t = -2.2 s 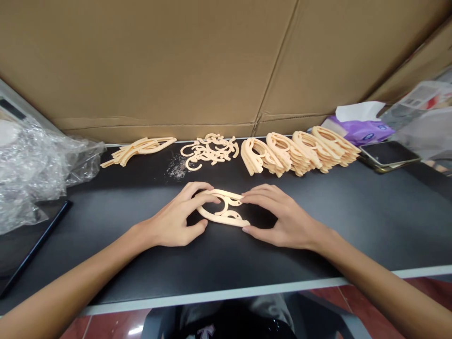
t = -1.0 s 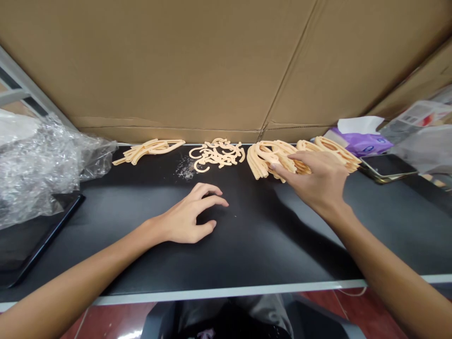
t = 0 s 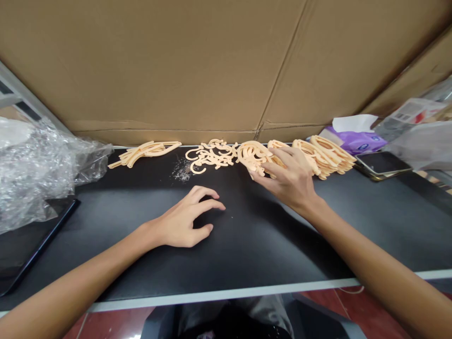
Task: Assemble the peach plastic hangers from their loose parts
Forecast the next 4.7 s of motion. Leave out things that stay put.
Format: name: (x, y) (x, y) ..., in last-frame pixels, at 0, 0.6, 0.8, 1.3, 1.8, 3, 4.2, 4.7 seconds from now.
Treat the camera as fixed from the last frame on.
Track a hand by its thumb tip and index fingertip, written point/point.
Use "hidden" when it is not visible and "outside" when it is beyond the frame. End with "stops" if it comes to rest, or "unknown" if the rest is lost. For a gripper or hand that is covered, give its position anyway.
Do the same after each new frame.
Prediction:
left hand: (209, 225)/(225, 212) (209, 225)/(225, 213) (209, 225)/(225, 213) (227, 199)/(231, 182) (251, 182)/(253, 168) (255, 189)/(260, 168) (245, 187)/(252, 170) (247, 188)/(256, 168)
right hand: (254, 170)/(259, 173) (260, 170)/(270, 170) (261, 169)/(267, 167) (283, 161)/(279, 160) (283, 162)/(277, 163) (286, 163)/(282, 170) (259, 182)/(257, 186) (261, 178)/(257, 185)

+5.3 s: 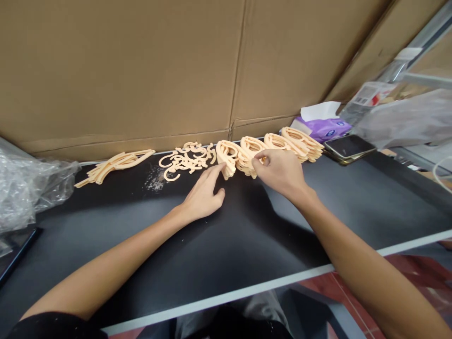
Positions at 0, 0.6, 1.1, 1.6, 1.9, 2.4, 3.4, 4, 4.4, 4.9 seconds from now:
curved peach hanger arm: hidden hidden hidden hidden hidden hidden (131, 163) (125, 166) (136, 176) (150, 200)
left hand: (221, 189)/(226, 164) (221, 190)/(228, 165) (221, 189)/(225, 171) (220, 189)/(225, 170) (220, 189)/(226, 170) (221, 189)/(227, 171) (178, 176)/(183, 164) (129, 176)/(131, 172) (130, 181)/(129, 177) (142, 183)/(143, 178)
right hand: (257, 161)/(253, 162) (253, 165)/(254, 166) (255, 165)/(254, 166) (249, 166)/(247, 167) (232, 171)/(237, 179) (234, 168)/(240, 174) (214, 200)/(227, 211) (212, 205)/(226, 214) stops

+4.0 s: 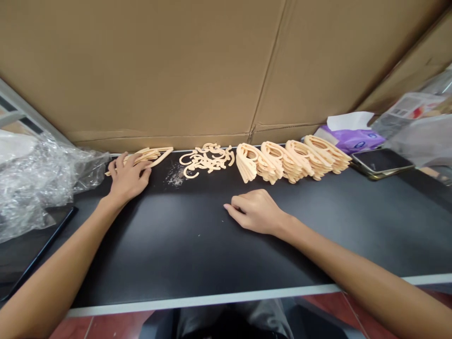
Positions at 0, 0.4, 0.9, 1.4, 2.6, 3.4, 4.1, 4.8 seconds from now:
curved peach hanger arm: (150, 159) (160, 169) (175, 192) (154, 197) (186, 204) (189, 207) (188, 224) (185, 206)
peach hanger hook: (190, 172) (190, 172) (190, 172) (190, 172) (229, 204) (227, 209) (230, 203) (229, 205)
left hand: (151, 169)/(153, 165) (153, 173)/(152, 169) (168, 176)/(167, 171) (174, 181)/(182, 173) (186, 207)/(201, 207) (194, 205)/(203, 202) (197, 214)/(202, 211) (204, 222)/(208, 224)
right hand: (228, 205)/(240, 215) (228, 204)/(241, 215) (227, 205)/(240, 215) (198, 195)/(194, 185) (224, 206)/(226, 208) (219, 211)/(220, 213) (222, 206)/(224, 212) (219, 212)/(224, 217)

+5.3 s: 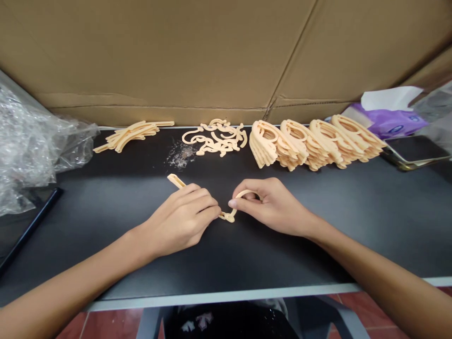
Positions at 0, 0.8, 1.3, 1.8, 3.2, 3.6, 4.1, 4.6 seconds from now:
curved peach hanger arm: (194, 196) (193, 194) (191, 194) (184, 189) (175, 213) (176, 218) (175, 224) (186, 211)
peach hanger hook: (242, 194) (227, 191) (224, 196) (226, 186) (224, 193) (225, 199) (223, 196) (222, 204)
curved peach hanger arm: hidden hidden hidden hidden (173, 149) (196, 168) (209, 197) (208, 193)
left hand: (212, 211)/(218, 215) (213, 210)/(215, 216) (215, 209)/(216, 217) (209, 198)/(213, 199) (160, 153)/(167, 151) (179, 167)/(178, 165) (200, 198)/(205, 200) (202, 211)/(205, 208)
right hand: (231, 203)/(237, 208) (221, 198)/(227, 203) (220, 202)/(227, 208) (222, 192)/(223, 193) (218, 197)/(216, 202) (218, 202)/(214, 204) (215, 203)/(213, 201) (214, 208)/(211, 209)

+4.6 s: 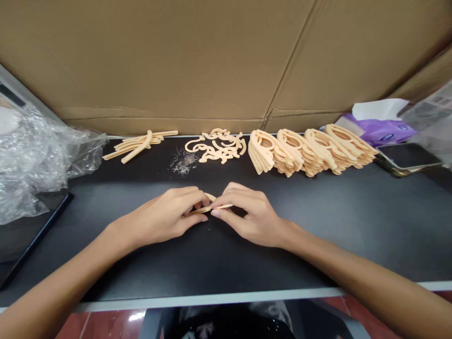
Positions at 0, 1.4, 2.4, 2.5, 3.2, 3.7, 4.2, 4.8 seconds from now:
curved peach hanger arm: (189, 214) (181, 193) (185, 193) (185, 193) (188, 194) (185, 193) (183, 194) (181, 196)
peach hanger hook: (222, 206) (217, 187) (215, 190) (216, 191) (218, 210) (220, 207) (221, 204) (217, 193)
curved peach hanger arm: (209, 197) (237, 188) (243, 185) (243, 185) (241, 187) (238, 188) (238, 191) (239, 192)
left hand: (204, 214)/(207, 212) (205, 198)/(206, 198) (204, 200)/(214, 198) (205, 201)/(216, 198) (206, 205)/(218, 205) (208, 205)/(217, 207) (211, 205)/(217, 208) (210, 202)/(215, 207)
right hand: (215, 211)/(213, 212) (229, 195)/(227, 197) (238, 190)/(230, 194) (238, 191)/(229, 193) (234, 192)/(228, 196) (230, 193)/(226, 198) (228, 195)/(225, 200) (222, 199)/(227, 202)

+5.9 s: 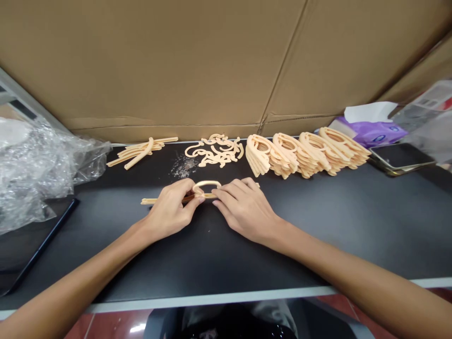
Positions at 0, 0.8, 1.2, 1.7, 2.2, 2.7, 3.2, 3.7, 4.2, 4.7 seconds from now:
curved peach hanger arm: (169, 200) (163, 196) (164, 196) (162, 195) (172, 191) (156, 196) (149, 197) (142, 199) (140, 203) (140, 204)
peach hanger hook: (206, 185) (193, 170) (194, 171) (195, 171) (201, 169) (193, 182) (186, 180) (157, 184) (146, 191) (146, 191)
curved peach hanger arm: (230, 192) (220, 194) (220, 196) (220, 190) (223, 203) (210, 207) (203, 206) (196, 205) (197, 208) (198, 208)
small peach hanger end clip: hidden hidden hidden (237, 177) (230, 197) (236, 191) (230, 192) (236, 198) (237, 206) (237, 208)
left hand: (204, 195)/(200, 200) (194, 191)/(193, 193) (194, 192)/(193, 192) (194, 193)/(191, 162) (199, 192)/(195, 163) (210, 210)/(217, 208) (212, 209)/(215, 210) (208, 208)/(210, 212) (213, 210)/(212, 216) (213, 211)/(214, 216)
right hand: (215, 200)/(216, 197) (220, 160)/(222, 163) (219, 155)/(222, 161) (255, 174)/(243, 170) (242, 194)/(235, 198) (244, 193)/(240, 192) (237, 194)/(236, 196) (237, 198)/(238, 203) (232, 207)/(239, 215) (235, 208)/(240, 216)

